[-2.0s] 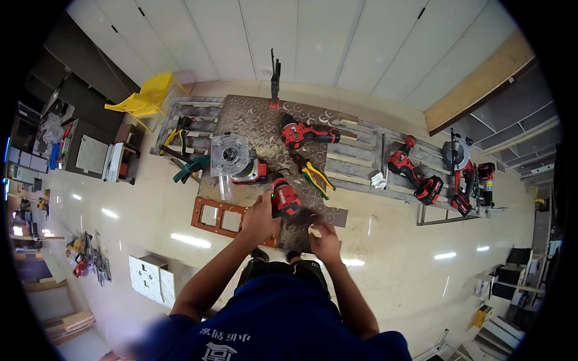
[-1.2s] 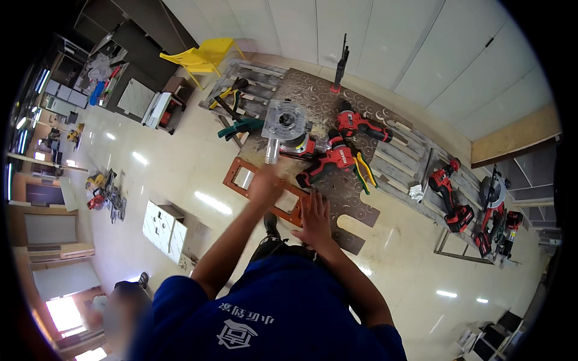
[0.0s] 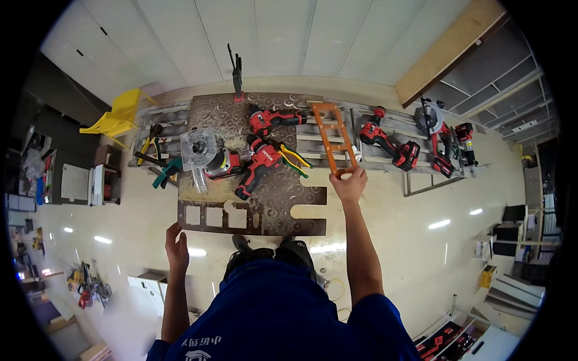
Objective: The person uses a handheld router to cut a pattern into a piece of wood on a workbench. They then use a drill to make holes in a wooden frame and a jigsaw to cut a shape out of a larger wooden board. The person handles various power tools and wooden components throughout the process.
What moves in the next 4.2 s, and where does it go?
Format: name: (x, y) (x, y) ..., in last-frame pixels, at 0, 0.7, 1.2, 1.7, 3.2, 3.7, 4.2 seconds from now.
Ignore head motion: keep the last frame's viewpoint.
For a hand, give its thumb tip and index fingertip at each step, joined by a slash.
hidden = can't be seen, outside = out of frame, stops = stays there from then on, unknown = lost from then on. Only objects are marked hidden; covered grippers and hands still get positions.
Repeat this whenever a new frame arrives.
left hand: (181, 236)/(177, 225) (174, 271)/(164, 263) unknown
right hand: (334, 176)/(351, 170) (367, 168)/(382, 156) unknown

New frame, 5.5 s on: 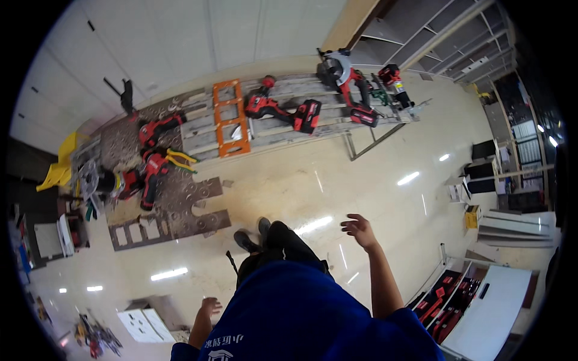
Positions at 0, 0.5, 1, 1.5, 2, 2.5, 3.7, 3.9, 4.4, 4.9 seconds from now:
red and silver cordless circular saw: (343, 81) (343, 81) (343, 79) (362, 71) (359, 164) (178, 330) (131, 296) (130, 295) (133, 275) (141, 270)
left hand: (217, 297)/(219, 296) (233, 256)/(233, 254) (285, 268)/(284, 266) (290, 271)/(290, 269) (329, 229)/(315, 211) (256, 308)/(225, 305) (173, 317)/(166, 306) (174, 313)/(170, 308) (179, 305)/(176, 297) (175, 304)/(178, 296)
right hand: (348, 224)/(346, 215) (381, 127)/(380, 121) (350, 87)/(347, 88) (369, 92)/(366, 86) (348, 176)/(342, 159) (236, 318)/(226, 306) (138, 279)/(145, 264) (150, 270)/(166, 267) (149, 269)/(163, 263) (151, 269)/(165, 261)

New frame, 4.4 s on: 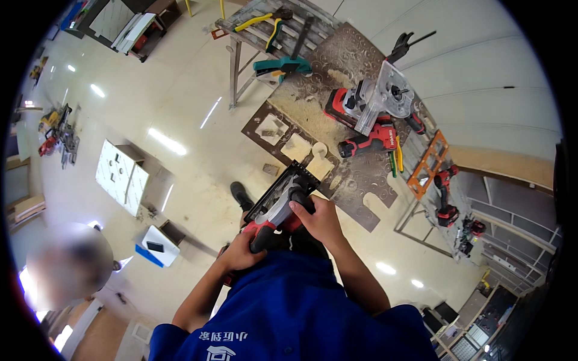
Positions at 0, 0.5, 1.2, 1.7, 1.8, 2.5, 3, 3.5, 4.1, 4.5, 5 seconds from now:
red and silver cordless circular saw: (282, 203) (290, 204) (289, 205) (292, 202) (291, 202) (290, 200) (291, 201) (293, 197) stops
left hand: (266, 252)/(263, 238) (274, 253)/(268, 240) (273, 252)/(262, 236) (270, 250)/(263, 243) (271, 250)/(263, 245) (272, 250)/(265, 245) (270, 248)/(265, 245) (273, 244)/(265, 243) stops
right hand: (290, 204)/(303, 208) (294, 207)/(305, 208) (290, 203)/(302, 207) (293, 204)/(306, 207) (291, 203)/(305, 207) (293, 203)/(307, 206) (294, 200)/(306, 203) (296, 195)/(308, 203) (298, 191)/(309, 199) stops

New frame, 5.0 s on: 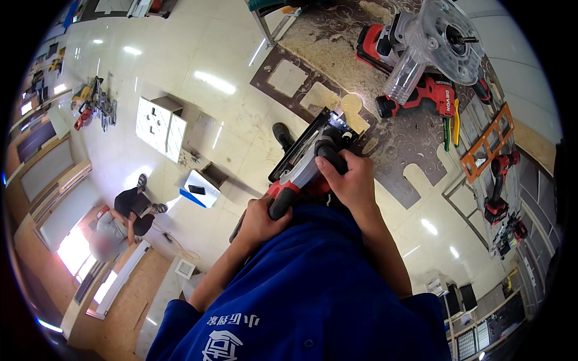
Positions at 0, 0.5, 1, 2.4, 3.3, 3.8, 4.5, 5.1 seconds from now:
right hand: (316, 160)/(332, 167) (318, 159)/(333, 165) (332, 157)/(344, 162) (323, 160)/(337, 166) unknown

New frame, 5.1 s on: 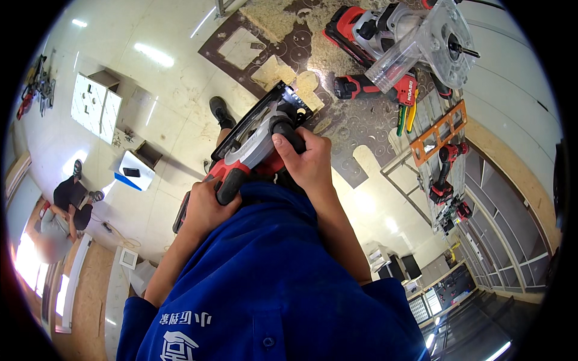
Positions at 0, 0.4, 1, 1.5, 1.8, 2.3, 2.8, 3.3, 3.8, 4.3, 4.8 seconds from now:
red and silver cordless circular saw: (255, 143) (255, 142) (256, 141) (257, 140) (257, 139) (257, 139) (258, 138) (259, 137) (260, 136) (262, 136) (267, 141)
left hand: (237, 193)/(227, 194) (237, 193)/(227, 192) (238, 192)/(229, 190) (238, 192)/(228, 192) (239, 192)/(229, 192) (239, 191)/(229, 192) (240, 191)/(230, 191) (240, 189)/(231, 187) (241, 189)/(231, 188) (244, 189)/(233, 187) (253, 190)/(239, 187)
right hand: (272, 137)/(286, 144) (274, 134)/(289, 144) (273, 135)/(286, 140) (275, 134)/(287, 140) (275, 133)/(288, 140) (277, 132)/(290, 140) (277, 132)/(289, 139) (278, 130)/(290, 137) (280, 129)/(292, 137) (282, 129)/(293, 134) (298, 129)/(307, 134)

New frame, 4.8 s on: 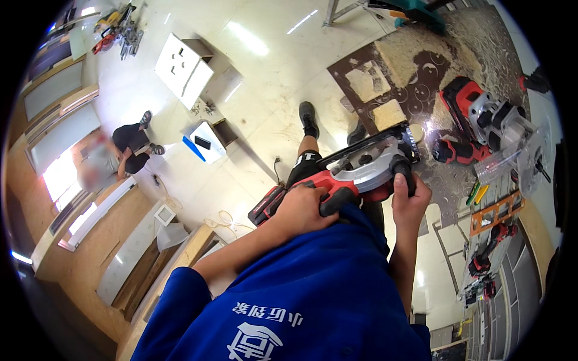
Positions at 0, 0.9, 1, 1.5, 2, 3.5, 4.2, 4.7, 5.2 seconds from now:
left hand: (336, 212)/(322, 205) (340, 213)/(331, 199) (340, 213)/(331, 199) (340, 213)/(332, 199) (341, 213)/(332, 199) (347, 212)/(337, 198) (348, 211)/(336, 200) (349, 209)/(337, 201) (351, 212)/(340, 197)
right hand: (394, 174)/(398, 180) (405, 176)/(404, 185) (406, 176)/(404, 185) (407, 176)/(405, 185) (408, 175)/(406, 186) (415, 174)/(411, 183) stops

